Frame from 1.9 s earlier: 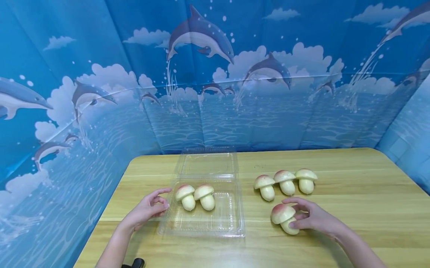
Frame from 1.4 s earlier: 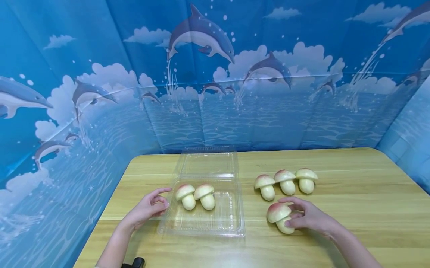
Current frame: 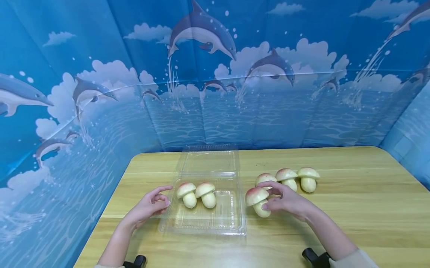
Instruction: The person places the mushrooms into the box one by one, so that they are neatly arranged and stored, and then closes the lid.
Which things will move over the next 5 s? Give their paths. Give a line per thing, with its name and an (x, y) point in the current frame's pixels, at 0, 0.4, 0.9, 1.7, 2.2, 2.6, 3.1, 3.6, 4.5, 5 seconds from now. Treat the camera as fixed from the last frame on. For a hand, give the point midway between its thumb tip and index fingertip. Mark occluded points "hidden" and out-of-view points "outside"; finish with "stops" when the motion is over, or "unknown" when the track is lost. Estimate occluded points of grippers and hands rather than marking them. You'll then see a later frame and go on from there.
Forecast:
cream mushroom with reddish cap: (259, 201) (255, 196) (252, 192) (238, 189) (227, 190) (222, 192) stops
right hand: (267, 196) (264, 191) (260, 188) (247, 184) (233, 186) (228, 189) (230, 188) stops

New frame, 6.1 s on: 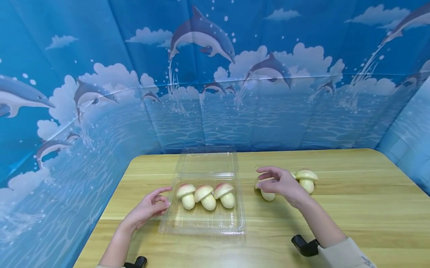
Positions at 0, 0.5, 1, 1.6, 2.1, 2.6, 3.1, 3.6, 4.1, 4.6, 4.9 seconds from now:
right hand: (264, 177) (288, 177) (310, 176) (324, 182) (323, 182) (320, 178) (316, 175) (314, 176) (315, 176) (317, 177) (321, 179)

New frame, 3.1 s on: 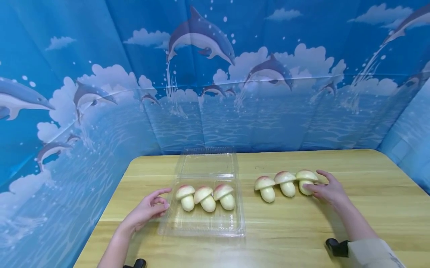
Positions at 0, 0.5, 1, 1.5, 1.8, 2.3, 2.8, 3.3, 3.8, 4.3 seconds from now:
cream mushroom with reddish cap: (306, 182) (306, 182) (308, 182) (310, 183) (313, 184) (315, 188) (315, 189) (309, 191) (294, 192) (276, 194)
right hand: (318, 178) (316, 178) (317, 179) (319, 180) (323, 181) (324, 184) (324, 185) (320, 186) (305, 187) (286, 190)

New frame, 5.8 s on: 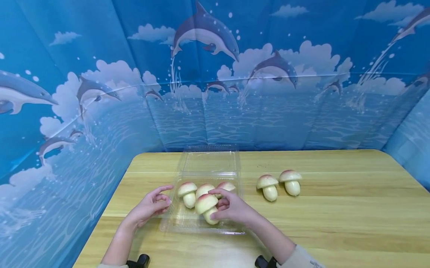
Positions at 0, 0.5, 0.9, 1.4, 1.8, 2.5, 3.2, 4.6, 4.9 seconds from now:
cream mushroom with reddish cap: (208, 208) (198, 209) (192, 212) (188, 213) (185, 213) (183, 214) (183, 215) stops
right hand: (216, 204) (206, 206) (200, 209) (195, 210) (193, 211) (191, 212) (191, 213) (199, 214) (204, 213)

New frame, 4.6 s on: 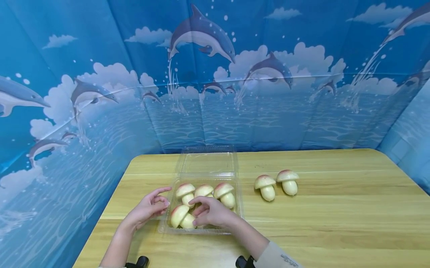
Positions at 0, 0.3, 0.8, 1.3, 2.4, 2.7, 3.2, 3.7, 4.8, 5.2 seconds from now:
right hand: (197, 214) (202, 213) (214, 212) (224, 209) (266, 196) (275, 195) (291, 193) (303, 189) (303, 183) (300, 181)

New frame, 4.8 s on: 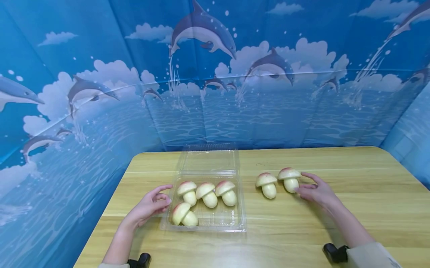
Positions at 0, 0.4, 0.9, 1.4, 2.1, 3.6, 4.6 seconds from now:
cream mushroom with reddish cap: (290, 179) (290, 179) (289, 179) (289, 179) (290, 176) (276, 173) (254, 180)
right hand: (304, 181) (301, 178) (300, 178) (300, 178) (301, 175) (287, 170) (264, 179)

